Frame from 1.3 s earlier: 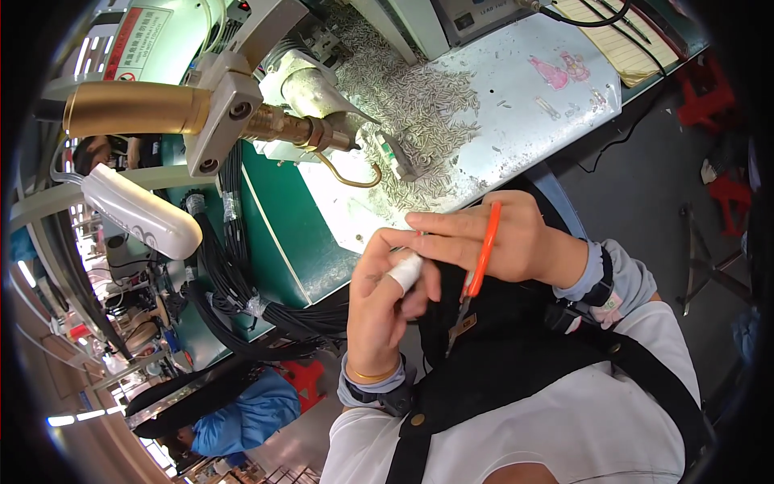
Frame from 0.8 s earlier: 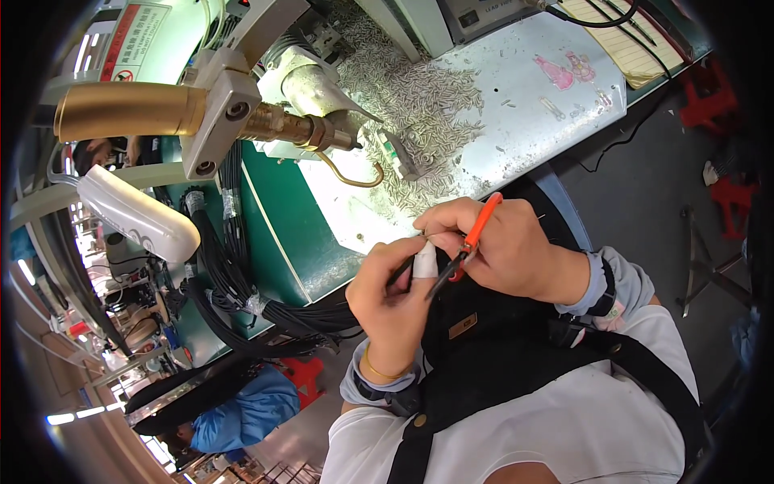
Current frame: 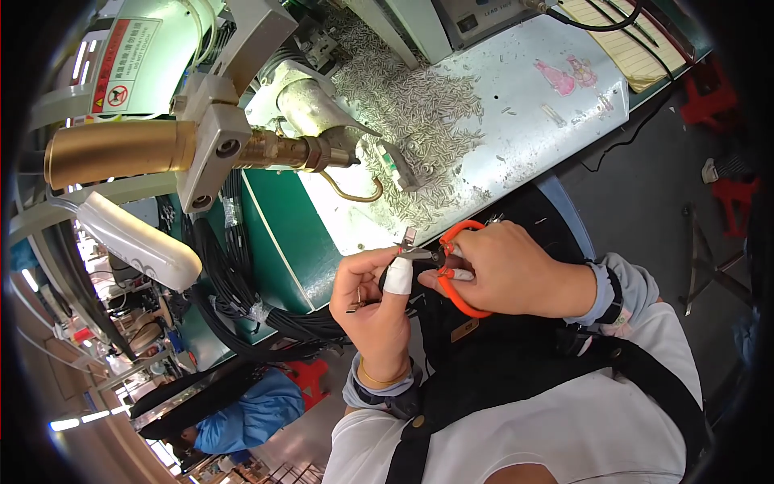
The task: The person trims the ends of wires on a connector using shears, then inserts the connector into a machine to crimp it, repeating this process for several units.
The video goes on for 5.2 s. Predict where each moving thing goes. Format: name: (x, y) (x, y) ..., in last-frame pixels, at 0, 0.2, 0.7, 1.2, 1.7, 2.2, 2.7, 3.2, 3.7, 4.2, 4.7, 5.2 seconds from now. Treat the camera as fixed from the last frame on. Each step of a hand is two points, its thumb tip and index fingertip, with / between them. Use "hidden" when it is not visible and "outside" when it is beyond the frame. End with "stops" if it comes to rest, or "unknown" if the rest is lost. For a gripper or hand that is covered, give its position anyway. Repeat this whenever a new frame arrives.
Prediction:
orange-handled shears: (447, 260) (457, 252) (405, 137) (403, 143) (453, 173) (459, 200) (495, 275) (480, 280) (476, 230) (448, 261) (457, 180) (404, 138)
black cable with metal connector: (404, 247) (402, 226) (380, 175) (381, 184) (377, 210) (432, 251) (422, 262) (428, 258) (414, 251) (406, 250) (380, 180) (381, 176)
left hand: (396, 258)/(386, 254) (390, 235)/(381, 227) (367, 180)/(370, 177) (369, 187)/(371, 185) (372, 213)/(375, 193) (432, 255)/(436, 234) (405, 274)/(418, 240) (430, 275)/(418, 263) (412, 265)/(393, 254) (400, 263)/(387, 258) (373, 194)/(372, 185) (368, 187)/(372, 177)
right hand: (435, 280)/(470, 262) (439, 271)/(468, 271) (403, 160)/(413, 166) (406, 162)/(417, 164) (425, 194)/(435, 195) (438, 230)/(444, 214) (445, 248)/(429, 238) (451, 250)/(438, 248) (433, 252)/(441, 251) (437, 286)/(470, 263) (431, 203)/(444, 217) (402, 160)/(414, 162)

